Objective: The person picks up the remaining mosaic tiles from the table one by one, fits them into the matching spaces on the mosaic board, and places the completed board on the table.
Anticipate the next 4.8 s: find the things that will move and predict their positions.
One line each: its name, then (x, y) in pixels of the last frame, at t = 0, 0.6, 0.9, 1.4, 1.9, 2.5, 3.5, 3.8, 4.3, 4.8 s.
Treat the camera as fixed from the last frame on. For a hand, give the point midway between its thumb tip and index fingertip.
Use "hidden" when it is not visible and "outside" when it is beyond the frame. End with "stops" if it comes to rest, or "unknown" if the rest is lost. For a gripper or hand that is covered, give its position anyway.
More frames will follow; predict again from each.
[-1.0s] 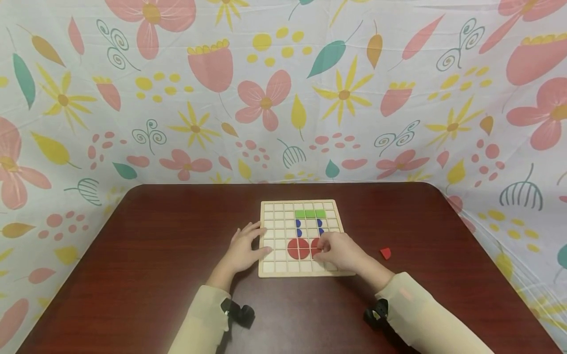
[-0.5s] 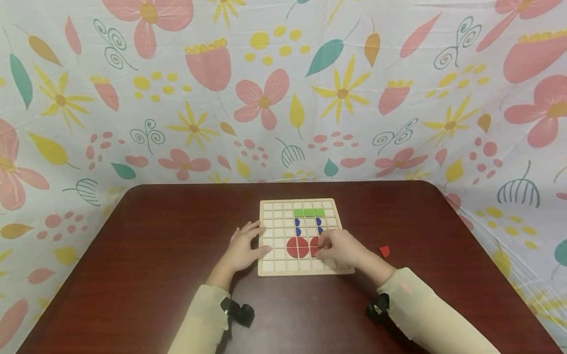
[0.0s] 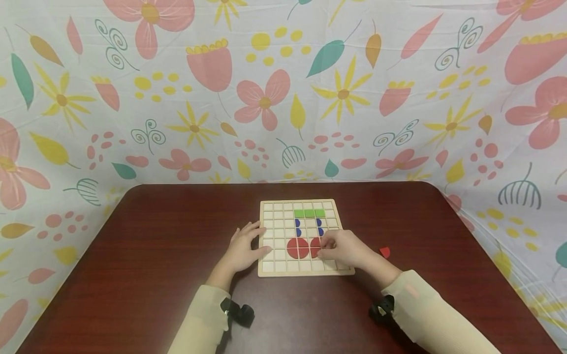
right hand: (329, 252) (328, 254) (327, 255) (325, 255) (325, 256) (325, 253) (331, 250) (338, 244) (355, 238) (373, 233)

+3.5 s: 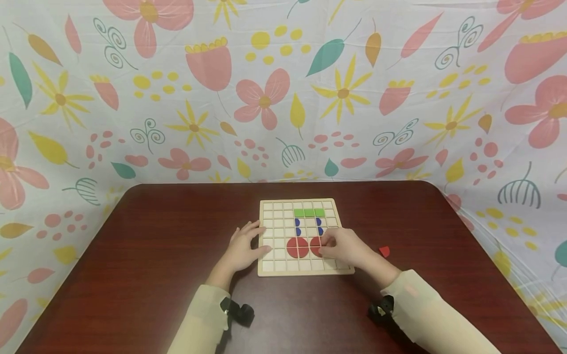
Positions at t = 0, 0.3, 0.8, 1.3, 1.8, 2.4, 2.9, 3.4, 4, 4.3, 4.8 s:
red quarter-circle tile: (384, 251) (384, 251) (384, 251) (384, 251) (384, 251) (385, 250) (386, 249) (386, 248) (370, 250) (362, 250) (352, 248)
right hand: (330, 249) (338, 243) (354, 237) (373, 233) (388, 242) (392, 251) (394, 251) (392, 249) (378, 245) (370, 245) (361, 243)

